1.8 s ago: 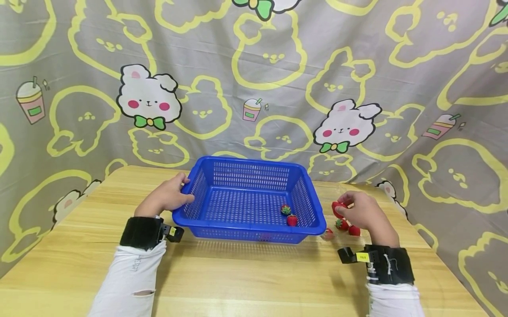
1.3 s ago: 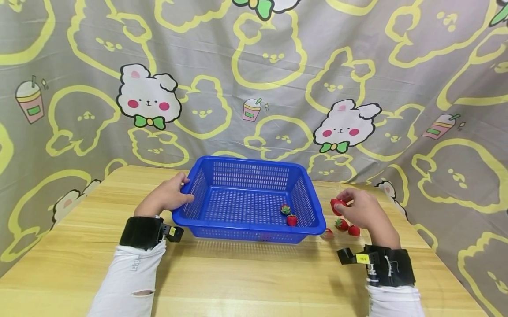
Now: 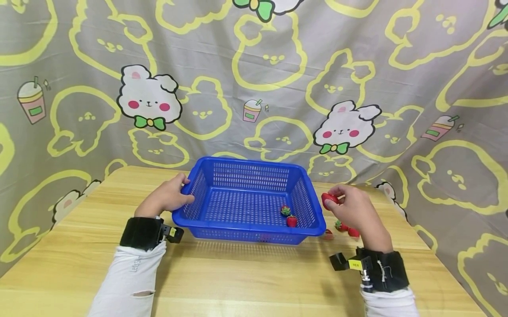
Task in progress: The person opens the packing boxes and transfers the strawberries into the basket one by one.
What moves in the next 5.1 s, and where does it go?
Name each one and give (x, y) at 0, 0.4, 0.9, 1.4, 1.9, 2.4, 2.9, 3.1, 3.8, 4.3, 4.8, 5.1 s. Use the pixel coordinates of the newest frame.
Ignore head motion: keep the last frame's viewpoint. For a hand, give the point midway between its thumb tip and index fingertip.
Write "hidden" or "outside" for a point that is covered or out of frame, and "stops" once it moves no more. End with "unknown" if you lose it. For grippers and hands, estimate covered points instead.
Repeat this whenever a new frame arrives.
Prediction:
red strawberry: (329, 201) (321, 197) (310, 193) (300, 197) (295, 200) (278, 235) stops
right hand: (329, 200) (321, 196) (312, 191) (302, 196) (295, 200) (290, 203) (301, 197) (310, 193) (332, 194) (336, 211) (337, 221) (338, 225)

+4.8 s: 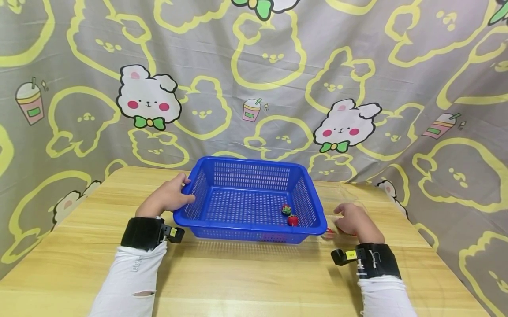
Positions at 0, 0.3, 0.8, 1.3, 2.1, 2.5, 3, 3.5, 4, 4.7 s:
red strawberry: (340, 228) (338, 225) (337, 223) (335, 223) (335, 223) (335, 222) (334, 222) (333, 219) (334, 216) (335, 212)

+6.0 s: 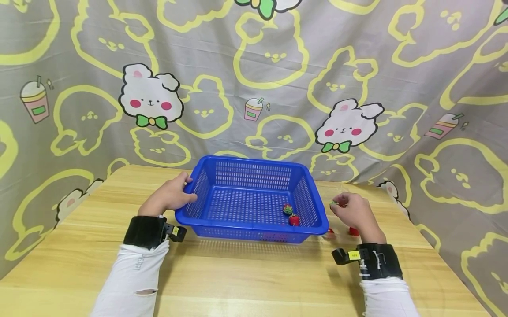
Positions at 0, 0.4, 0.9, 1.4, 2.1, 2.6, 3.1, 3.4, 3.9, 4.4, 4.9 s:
red strawberry: (338, 205) (337, 204) (337, 202) (338, 201) (337, 198) (336, 196) (334, 195) (331, 195) (324, 195) (309, 200) (302, 201)
right hand: (334, 205) (335, 203) (335, 201) (336, 198) (334, 196) (333, 195) (331, 194) (329, 193) (321, 194) (308, 199) (299, 201)

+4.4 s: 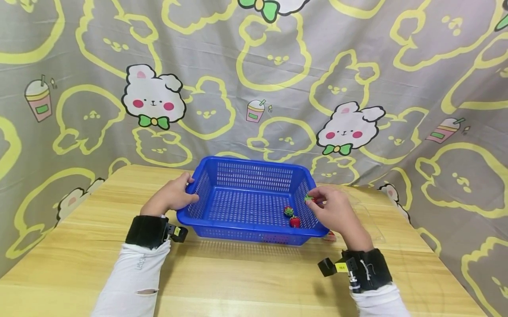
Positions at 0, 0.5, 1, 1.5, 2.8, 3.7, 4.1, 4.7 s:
red strawberry: (314, 201) (306, 201) (267, 212) stops
right hand: (309, 200) (300, 202) (297, 204) (308, 197) (331, 200) (346, 212) (351, 219) (352, 227)

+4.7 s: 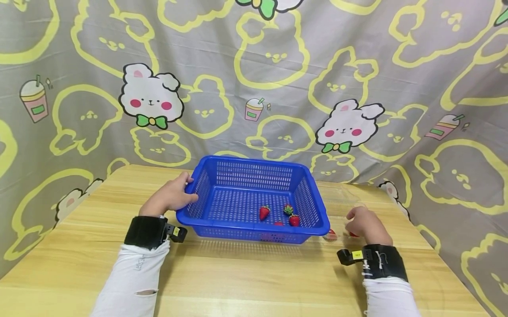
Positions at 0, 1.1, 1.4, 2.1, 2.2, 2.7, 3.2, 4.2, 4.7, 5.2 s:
red strawberry: (353, 232) (348, 232) (348, 232) (346, 230) (346, 230) (344, 226) (343, 223) (341, 219) stops
right hand: (352, 225) (352, 231) (350, 229) (348, 228) (348, 227) (346, 223) (345, 222) (343, 217) stops

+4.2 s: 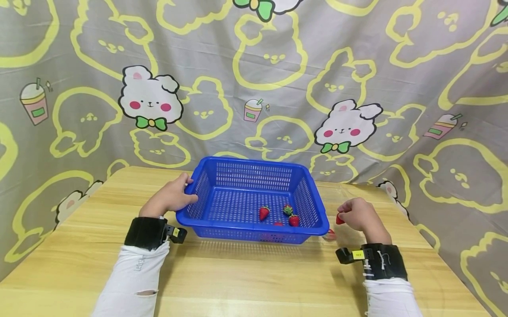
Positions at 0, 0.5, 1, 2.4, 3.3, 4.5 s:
red strawberry: (341, 218) (340, 216) (339, 215) (337, 208) (334, 204) (317, 201)
right hand: (342, 217) (342, 216) (341, 214) (337, 205) (335, 201) (318, 198)

